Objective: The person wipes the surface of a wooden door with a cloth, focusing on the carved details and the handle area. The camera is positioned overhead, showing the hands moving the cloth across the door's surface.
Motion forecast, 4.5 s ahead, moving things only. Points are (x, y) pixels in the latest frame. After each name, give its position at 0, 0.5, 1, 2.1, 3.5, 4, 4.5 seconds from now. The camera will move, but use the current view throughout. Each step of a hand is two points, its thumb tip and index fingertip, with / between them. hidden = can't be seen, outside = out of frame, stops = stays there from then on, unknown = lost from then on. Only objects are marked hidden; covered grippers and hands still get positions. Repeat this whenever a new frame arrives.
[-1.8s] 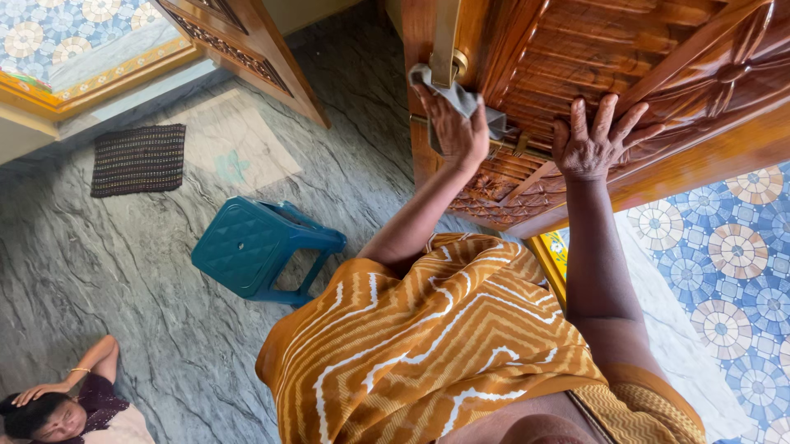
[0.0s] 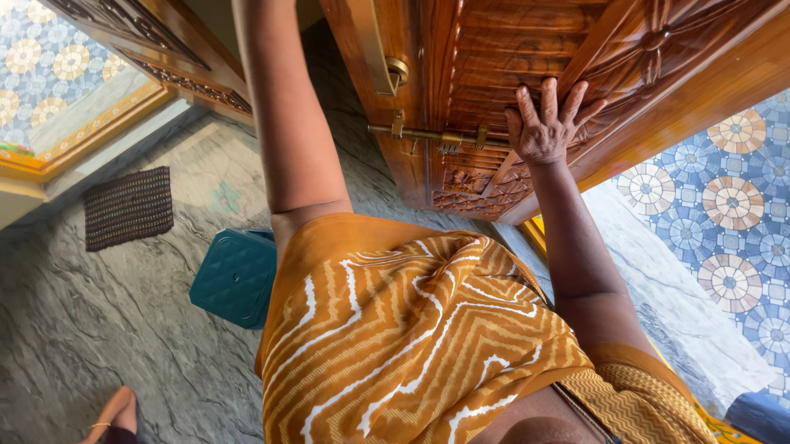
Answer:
grey cleaning cloth: hidden hidden (400, 10) (515, 94) hidden hidden hidden
right hand: (514, 110)/(521, 88) (513, 109)/(520, 87) (514, 108)/(520, 85) (487, 143)/(508, 100) unknown

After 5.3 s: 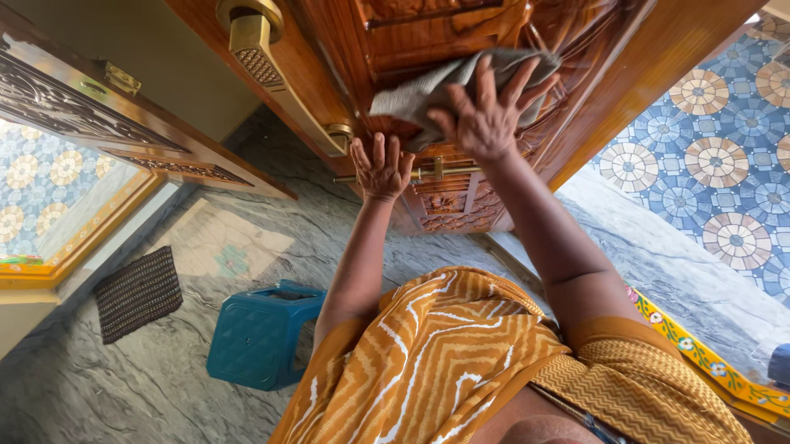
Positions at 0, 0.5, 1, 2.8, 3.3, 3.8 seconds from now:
left hand: (413, 156)/(392, 137) (418, 145)/(416, 130) (419, 141)/(417, 123) (417, 143)/(415, 124) (415, 142)/(412, 124) (410, 142)/(408, 123)

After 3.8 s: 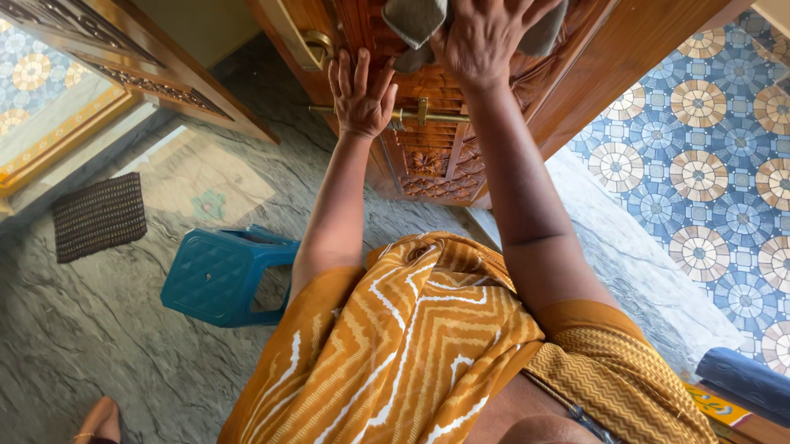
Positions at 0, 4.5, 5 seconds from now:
right hand: (420, 22)/outside (501, 44)/(536, 3) (498, 55)/(536, 15)

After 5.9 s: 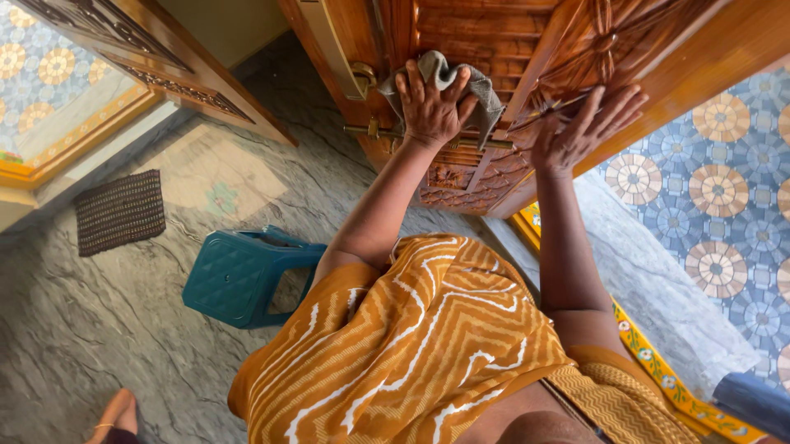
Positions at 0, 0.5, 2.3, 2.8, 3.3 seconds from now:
grey cleaning cloth: (447, 86) (479, 118) hidden hidden (604, 75)
left hand: (476, 97)/(465, 68) (480, 138)/(487, 117) (462, 98)/(454, 60) (460, 81)/(442, 43) (455, 114)/(439, 87)
right hand: (560, 112)/(599, 89) (446, 182)/(462, 145) unknown

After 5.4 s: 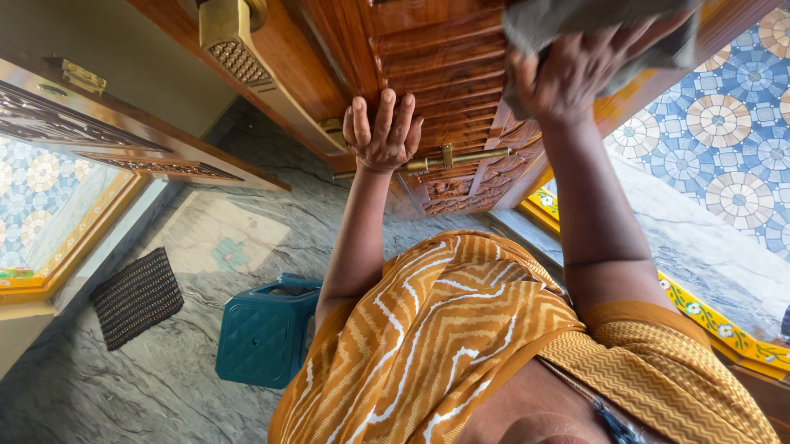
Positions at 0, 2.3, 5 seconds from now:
grey cleaning cloth: (592, 27) (492, 64) (338, 83)
left hand: (419, 120)/(410, 93) (372, 134)/(346, 111) (312, 58)/(238, 35)
right hand: (528, 49)/outside (383, 86)/(378, 40) (449, 105)/(465, 72)

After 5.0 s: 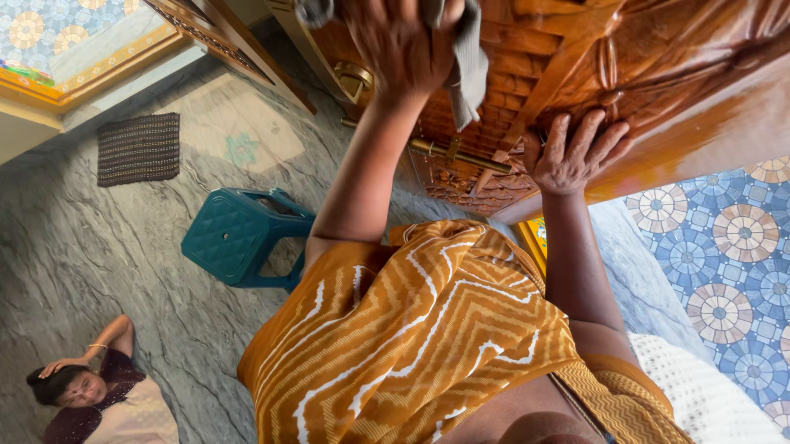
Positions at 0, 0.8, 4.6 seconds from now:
grey cleaning cloth: (459, 55) (401, 86) (434, 53)
left hand: (451, 16)/outside (442, 100)/(411, 62) (446, 14)/outside
right hand: (529, 135)/(566, 113) (529, 130)/(567, 107) (513, 134)/(542, 116)

